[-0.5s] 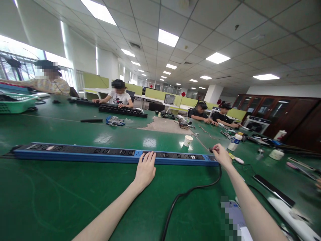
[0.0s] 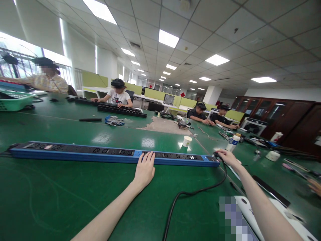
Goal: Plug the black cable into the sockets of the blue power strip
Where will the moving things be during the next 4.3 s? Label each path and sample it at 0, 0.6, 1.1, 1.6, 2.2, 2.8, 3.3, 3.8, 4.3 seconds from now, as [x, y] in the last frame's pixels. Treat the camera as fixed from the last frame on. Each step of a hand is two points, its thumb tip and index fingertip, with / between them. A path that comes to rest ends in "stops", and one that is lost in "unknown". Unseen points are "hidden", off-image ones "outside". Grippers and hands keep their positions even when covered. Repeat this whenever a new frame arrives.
black power cable with plug: [191, 194] [197, 191] [192, 194] [183, 189] [189, 176] [190, 176] [189, 176] [189, 177] hidden
right hand: [219, 153]/[216, 152] [215, 158]/[212, 154] [221, 163]/[211, 157] [212, 158]/[214, 159] [211, 151]/[215, 154] [208, 152]/[211, 153] stops

